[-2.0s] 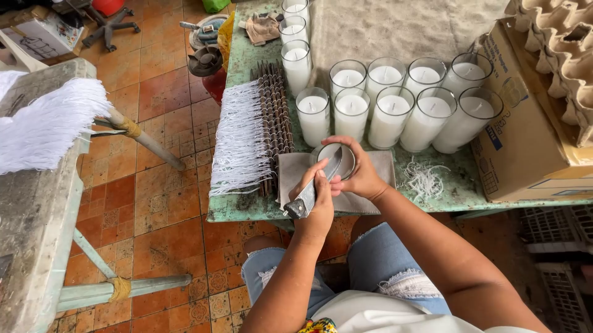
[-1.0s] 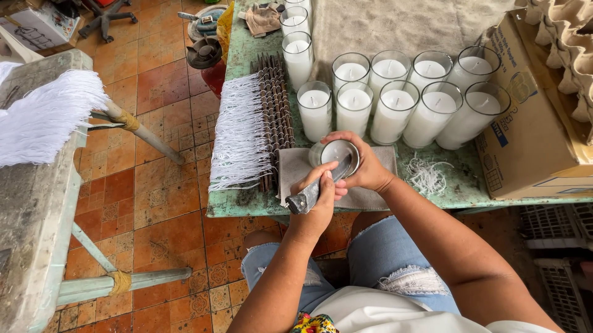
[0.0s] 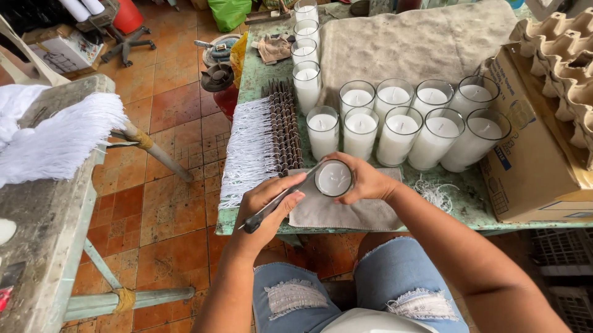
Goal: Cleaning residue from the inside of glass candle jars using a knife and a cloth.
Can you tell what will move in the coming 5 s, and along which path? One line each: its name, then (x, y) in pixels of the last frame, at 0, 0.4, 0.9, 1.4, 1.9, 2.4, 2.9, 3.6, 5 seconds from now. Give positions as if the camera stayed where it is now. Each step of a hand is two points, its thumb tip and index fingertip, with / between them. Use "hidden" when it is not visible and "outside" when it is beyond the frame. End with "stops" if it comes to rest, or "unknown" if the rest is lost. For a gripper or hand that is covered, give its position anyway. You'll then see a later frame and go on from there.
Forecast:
black-handled knife: (280, 197) (286, 187) (302, 184) (301, 166) (305, 172) (316, 185) (309, 181) (305, 185) (306, 185)
glass jar with white candle: (333, 179) (320, 179) (319, 182) (320, 183) (324, 185) (333, 183) (323, 190) stops
left hand: (303, 194)/(305, 174) (303, 180)/(308, 177) (306, 178)/(301, 182) (310, 174)/(295, 191) (312, 178)/(296, 191) (318, 181)/(313, 187) (310, 182)/(300, 188) (308, 183)/(297, 192) (307, 185)/(296, 195)
right hand: (334, 203)/(322, 161) (327, 204)/(307, 169) (325, 208)/(307, 172) (319, 211)/(309, 169) (318, 210)/(315, 164) (330, 207)/(324, 163) (320, 215)/(315, 168) (316, 213)/(308, 169) (319, 214)/(309, 169)

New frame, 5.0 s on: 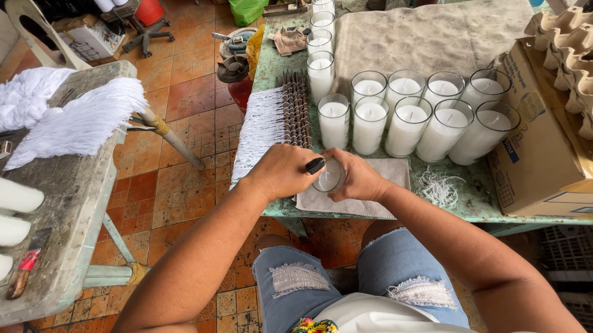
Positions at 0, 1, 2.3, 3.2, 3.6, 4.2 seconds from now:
black-handled knife: (315, 166) (314, 161) (328, 170) (330, 165) (317, 155) (295, 151)
glass jar with white candle: (329, 175) (330, 179) (342, 188) (345, 181) (371, 175) (424, 172)
left hand: (317, 166)/(305, 175) (324, 169)/(308, 181) (333, 177)/(317, 190) (335, 173)/(323, 184) (333, 156)/(336, 155) (301, 142)/(309, 139)
right hand: (327, 198)/(319, 155) (328, 202)/(324, 158) (329, 207)/(345, 168) (329, 192)/(352, 164) (348, 186)/(382, 153) (461, 168)/(425, 168)

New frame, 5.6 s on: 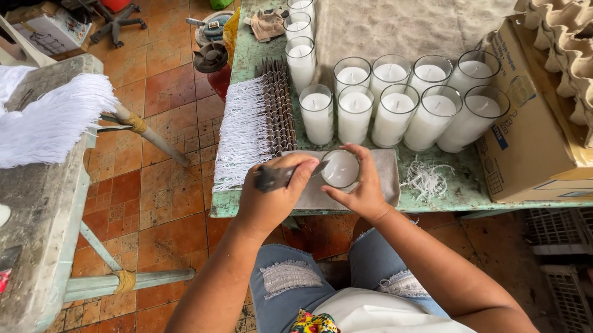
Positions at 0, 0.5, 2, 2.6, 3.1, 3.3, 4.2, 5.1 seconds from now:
black-handled knife: (289, 174) (312, 174) (315, 147) (330, 171) (320, 158) (316, 156) (275, 146) (411, 154)
glass jar with white candle: (340, 170) (352, 162) (351, 164) (351, 159) stops
left hand: (317, 160)/(318, 160) (341, 157)/(342, 151) (345, 142)/(344, 137) (344, 156)/(339, 153) (341, 146)/(342, 144) (342, 144)/(345, 144) (292, 134)/(298, 135) (434, 152)/(433, 149)
right hand: (321, 188)/(349, 145) (332, 183)/(355, 139) (374, 183)/(388, 145) (338, 177)/(359, 136) (358, 180)/(346, 132) (361, 177)/(343, 133) (338, 152)/(336, 143) (442, 176)/(443, 158)

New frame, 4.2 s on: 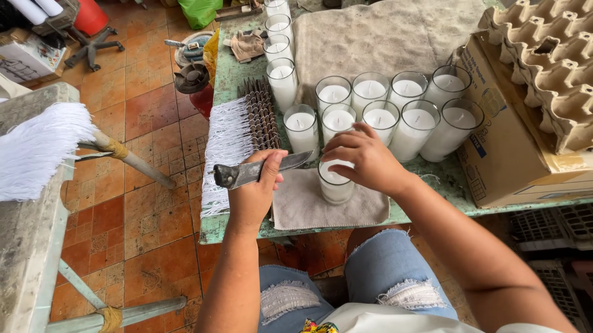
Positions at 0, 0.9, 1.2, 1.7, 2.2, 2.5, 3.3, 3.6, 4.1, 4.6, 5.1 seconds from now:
black-handled knife: (263, 168) (397, 167) (417, 168) (410, 176) (296, 165) (295, 181) (303, 161) (304, 159) (257, 164) (246, 174) (268, 199)
glass jar with white candle: (336, 180) (336, 180) (336, 180) (336, 180) (336, 180) (337, 175) (332, 177) (333, 177) (362, 180) (375, 179) (333, 183)
left hand: (279, 155)/(285, 155) (419, 164)/(418, 161) (438, 171)/(437, 166) (431, 183)/(429, 179) (322, 159)/(323, 155) (321, 177)/(322, 168) (327, 163)/(328, 157) (329, 162)/(331, 158) (277, 157)/(279, 148) (256, 164)/(262, 155) (287, 192)/(290, 184)
right hand: (326, 169)/(323, 160) (428, 185)/(427, 167) (427, 184)/(429, 180) (412, 184)/(418, 182) (339, 207)/(364, 155) (329, 196)/(344, 142) (329, 197)/(333, 146) (327, 197)/(331, 151) (377, 168)/(388, 159) (395, 162)/(382, 163) (319, 203)/(337, 162)

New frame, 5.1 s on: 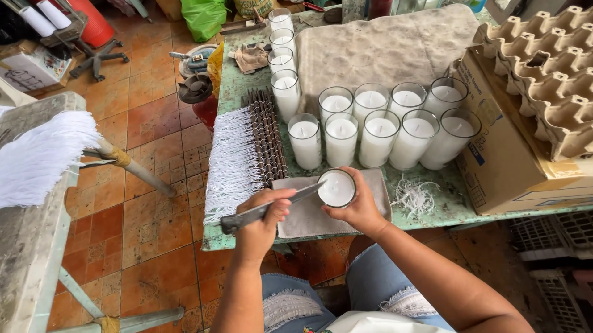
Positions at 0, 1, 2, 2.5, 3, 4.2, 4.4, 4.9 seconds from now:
black-handled knife: (272, 205) (293, 185) (297, 190) (298, 187) (301, 189) (305, 183) stops
glass jar with white candle: (336, 190) (329, 179) (329, 178) (330, 180) (333, 180) (339, 183) stops
left hand: (292, 198)/(295, 191) (314, 174)/(313, 167) (320, 174)/(319, 171) (319, 175)/(321, 170) (322, 176)/(323, 171) (325, 174)/(328, 170) stops
right hand: (321, 210)/(339, 170) (312, 191)/(339, 156) (316, 198)/(337, 153) (334, 194)/(324, 152) (327, 201)/(327, 156) (334, 204)/(346, 160) (345, 203)/(333, 158) (332, 209)/(338, 157)

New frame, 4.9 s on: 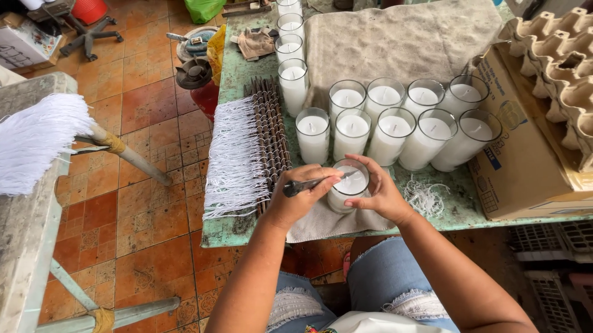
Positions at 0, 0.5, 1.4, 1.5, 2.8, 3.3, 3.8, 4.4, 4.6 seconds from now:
black-handled knife: (317, 182) (295, 189) (283, 201) (283, 204) (285, 231) (303, 197) (309, 202) stops
glass jar with white candle: (348, 184) (355, 185) (365, 182) (362, 179) (360, 178) (360, 178) (374, 180) (417, 165) (442, 158)
left hand: (341, 174)/(343, 174) (313, 175)/(319, 167) (272, 193)/(287, 188) (274, 194)/(287, 189) (287, 222)/(293, 212) (312, 187)/(317, 186) (323, 203)/(332, 205) (444, 166)/(388, 127) (479, 179)/(439, 128)
right hand: (340, 210)/(347, 155) (343, 197)/(368, 167) (344, 202)/(375, 162) (343, 197)/(374, 158) (425, 188)/(433, 202) (394, 200)/(405, 165) (365, 197)/(393, 158) (579, 268)/outside (533, 222)/(569, 156)

